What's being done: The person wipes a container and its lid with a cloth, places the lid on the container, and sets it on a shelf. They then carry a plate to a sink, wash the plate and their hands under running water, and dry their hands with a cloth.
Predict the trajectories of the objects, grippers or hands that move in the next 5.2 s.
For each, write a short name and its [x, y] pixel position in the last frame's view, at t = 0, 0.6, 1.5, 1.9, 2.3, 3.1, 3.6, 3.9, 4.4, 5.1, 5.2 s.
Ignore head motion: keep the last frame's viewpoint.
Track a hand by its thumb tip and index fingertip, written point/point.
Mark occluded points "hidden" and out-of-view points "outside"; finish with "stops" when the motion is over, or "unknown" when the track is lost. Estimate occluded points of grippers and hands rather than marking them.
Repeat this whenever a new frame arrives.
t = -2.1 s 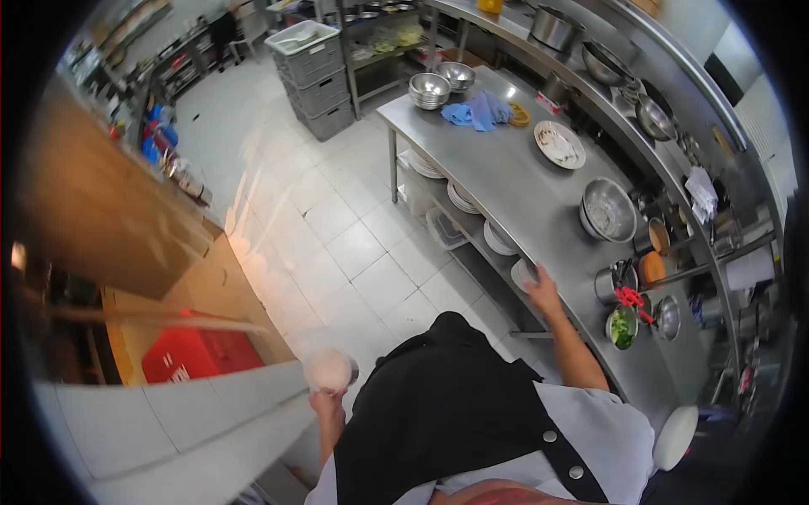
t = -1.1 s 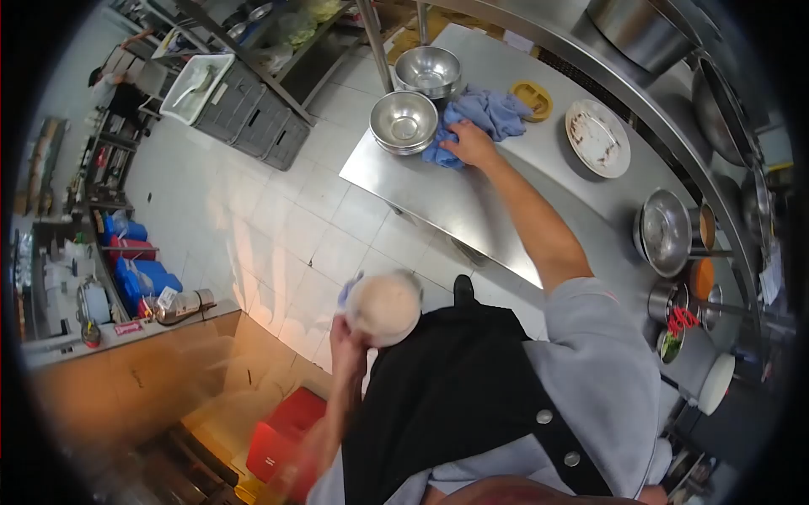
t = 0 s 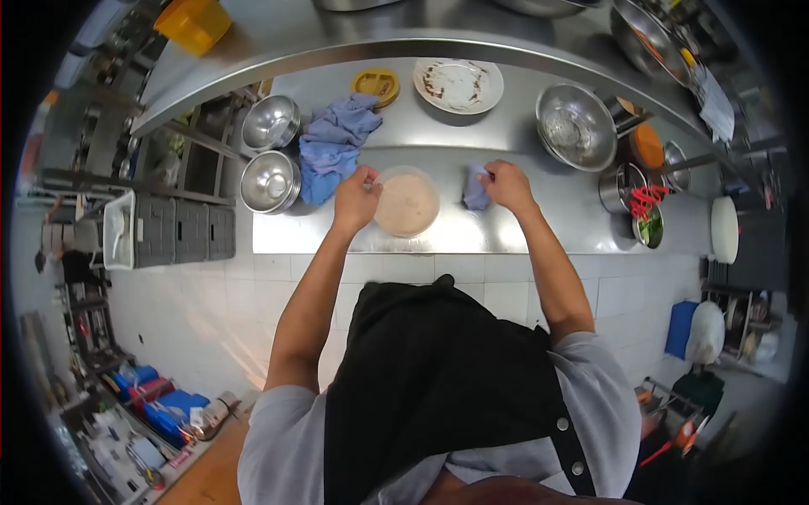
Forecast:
translucent plastic container: [406, 202] [378, 186] [377, 173] [430, 194] [428, 196] [426, 196] [423, 179] [430, 175] [420, 185] stops
small lavender-blue cloth: [477, 187] [448, 168] [469, 228] [410, 155] [448, 169] [458, 174] [450, 153] [450, 169] [449, 191] [456, 166] [458, 227]
left hand: [379, 182]/[374, 174] [346, 162]/[344, 161] [344, 157]/[340, 159] [410, 163]/[405, 165] [401, 188]/[386, 198] [405, 177]/[401, 183] [410, 150]/[406, 152] [420, 142]/[414, 141] [424, 153]/[418, 148] [421, 152]/[418, 151] [415, 154]/[412, 153]
right hand: [479, 179]/[487, 173] [442, 176]/[446, 159] [474, 235]/[462, 236] [418, 153]/[404, 150] [450, 161]/[438, 140] [455, 187]/[456, 157] [447, 172]/[448, 145] [458, 136]/[433, 144] [462, 160]/[444, 158] [455, 170]/[450, 154] [435, 206]/[462, 192]

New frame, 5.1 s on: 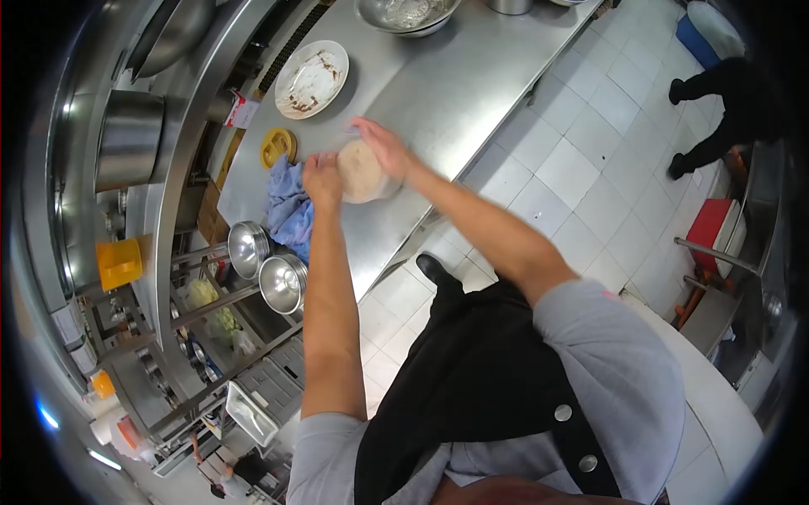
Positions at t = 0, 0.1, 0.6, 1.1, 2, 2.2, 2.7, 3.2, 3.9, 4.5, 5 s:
translucent plastic container: [364, 170] [364, 168] [353, 159] [359, 164] [360, 175] [361, 174] [375, 165] [387, 155] [386, 168] [376, 168] [349, 172]
small lavender-blue cloth: [358, 130] [405, 165] [384, 165] [378, 146] [389, 150] [377, 145] [363, 131] [375, 150] [368, 157] [321, 148] [365, 194]
left hand: [331, 152]/[330, 153] [330, 158]/[330, 160] [324, 140]/[323, 142] [326, 141]/[330, 138] [328, 155]/[328, 148] [329, 151]/[329, 146] [326, 150]/[328, 144] [317, 155]/[322, 150] [330, 163]/[325, 160] [332, 157]/[325, 157] [316, 160]/[315, 157]
right hand: [354, 134]/[348, 128] [365, 174]/[377, 141] [347, 179]/[373, 141] [374, 156]/[378, 141] [379, 146]/[370, 139] [383, 149]/[374, 141] [351, 122]/[352, 121] [367, 160]/[383, 159] [357, 154]/[365, 147] [323, 147]/[328, 144] [345, 207]/[358, 183]

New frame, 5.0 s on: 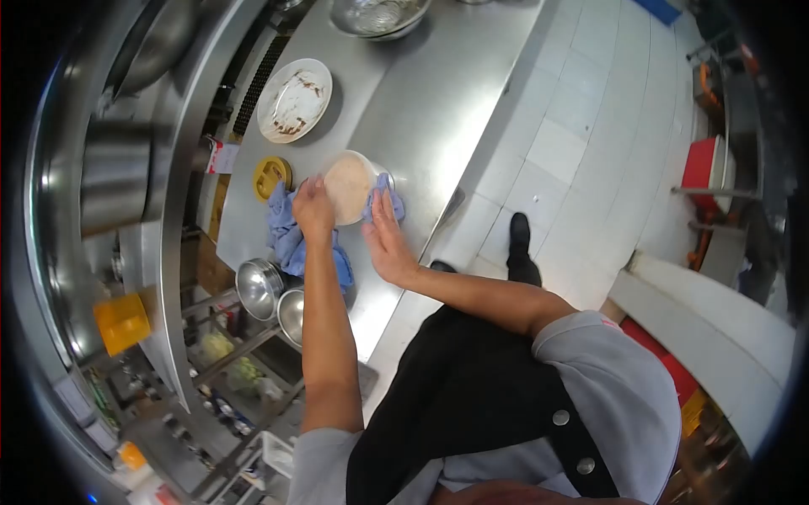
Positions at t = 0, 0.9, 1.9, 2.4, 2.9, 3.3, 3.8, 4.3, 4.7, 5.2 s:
translucent plastic container: [354, 187] [344, 199] [363, 280] [351, 236] stops
yellow round lid: [272, 178] [272, 178] [272, 178] [272, 178] [257, 194] [243, 210] [272, 361] [259, 383] [246, 389] [259, 383]
small lavender-blue cloth: [384, 199] [389, 163] [448, 73] [380, 148] [302, 175] [247, 199] [226, 289] [257, 402] [257, 385] [232, 351]
left hand: [320, 177]/[317, 176] [306, 204]/[309, 199] [324, 288]/[325, 286] [311, 278]/[305, 275] [446, 364]/[447, 362] [350, 384]/[345, 384] [295, 392]/[271, 379] [294, 399]/[283, 394] [274, 400]/[269, 396] [277, 402]/[264, 400]
right hand: [366, 217]/[374, 190] [396, 134]/[365, 143] [424, 93]/[424, 72] [379, 137]/[366, 141] [251, 175]/[247, 171] [224, 192]/[216, 192] [193, 267]/[173, 253] [291, 402]/[273, 408] [243, 371]/[225, 378] [205, 345]/[216, 344]

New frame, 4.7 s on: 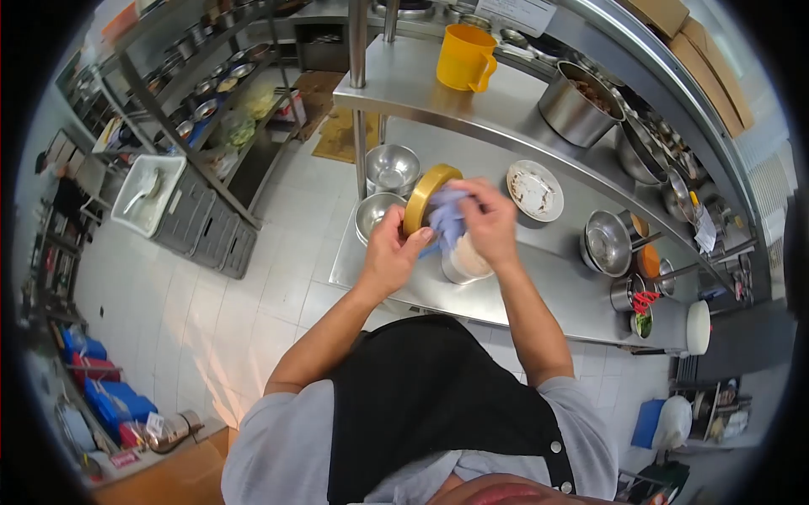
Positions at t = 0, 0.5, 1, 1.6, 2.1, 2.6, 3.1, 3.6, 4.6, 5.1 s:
yellow round lid: [429, 198] [455, 223] [430, 220] [412, 227] [409, 219] [420, 225] [419, 219] [417, 226] [494, 245] [481, 245]
small lavender-blue cloth: [446, 216] [489, 206] [465, 230] [467, 253] [439, 208] [445, 223] [426, 257] [393, 280] [534, 285] [539, 286]
left hand: [426, 229]/[421, 222] [444, 239]/[444, 225] [427, 210]/[424, 199] [388, 218]/[410, 209] [396, 212]/[421, 204] [399, 226]/[421, 210] [375, 191]/[421, 188] [410, 217]/[419, 224] [510, 273]/[508, 254] [479, 267]/[460, 236]
right hand: [462, 205]/[456, 185] [497, 180]/[486, 184] [475, 216]/[473, 212] [485, 243]/[487, 227] [429, 229]/[417, 206] [460, 219]/[462, 202] [439, 252]/[444, 249] [403, 259]/[402, 256] [549, 286]/[555, 283] [493, 233]/[498, 213]

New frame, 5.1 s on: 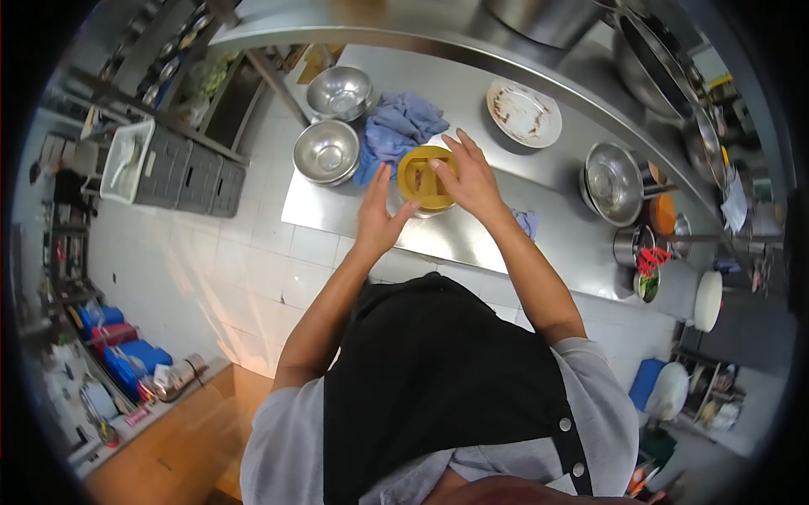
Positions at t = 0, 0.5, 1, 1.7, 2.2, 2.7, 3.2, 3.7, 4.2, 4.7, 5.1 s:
translucent plastic container: [427, 208] hidden hidden [386, 231] [392, 239] [267, 221] [206, 273] [192, 233] [168, 249] [137, 196] [133, 140]
yellow round lid: [429, 177] [407, 176] [398, 173] [410, 224] [431, 220] [247, 217] [144, 299] [144, 231] [107, 244] [88, 184] [77, 128]
left hand: [419, 205]/[396, 167] [409, 208]/[385, 171] [393, 217]/[383, 175] [367, 231]/[404, 245] [324, 254]/[381, 228] [208, 303]/[213, 235] [163, 290]/[180, 272] [131, 270]/[148, 241] [127, 250]/[140, 226] [92, 215]/[105, 188] [83, 160]/[95, 133]
right hand: [438, 163]/[447, 137] [396, 177]/[402, 147] [383, 175]/[400, 140] [411, 198]/[412, 189] [404, 182]/[383, 172] [267, 225]/[239, 215] [150, 293]/[128, 288] [132, 221]/[152, 226] [112, 238]/[102, 232] [83, 185]/[93, 175] [82, 157]/[83, 119]

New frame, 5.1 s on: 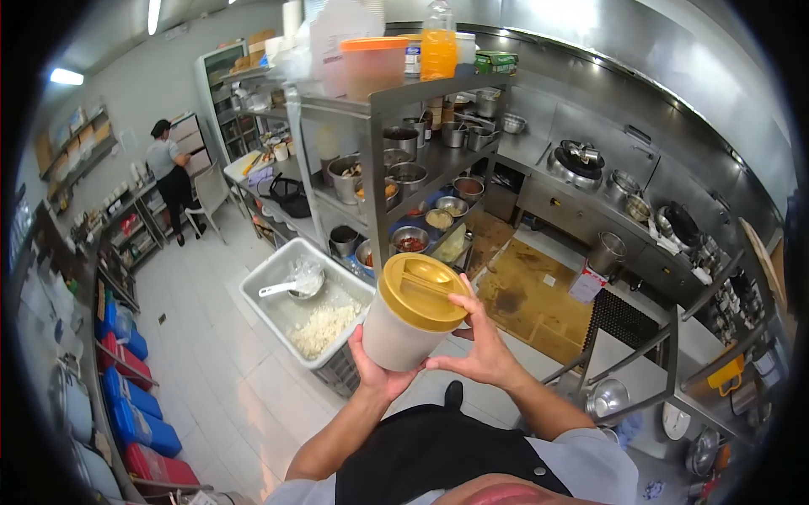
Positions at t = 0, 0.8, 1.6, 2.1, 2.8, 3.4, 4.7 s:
translucent plastic container: [398, 331] [408, 46] [386, 77] [401, 64] hidden hidden hidden
yellow round lid: [423, 292] [481, 21] [425, 42] hidden hidden hidden hidden
small lavender-blue cloth: [655, 489] [655, 489] [655, 489] [655, 489] [655, 489] [655, 489] outside
left hand: [357, 322]/[405, 307] [451, 153]/[432, 147] [413, 336]/[406, 336] [366, 381]/[363, 381] [402, 416]/[398, 414] outside [667, 435]/[663, 437]
right hand: [431, 365]/[450, 294] [472, 38]/[491, 31] [447, 55]/[447, 41] [448, 380]/[446, 375] [606, 490]/[601, 493] [637, 468]/[643, 462] outside

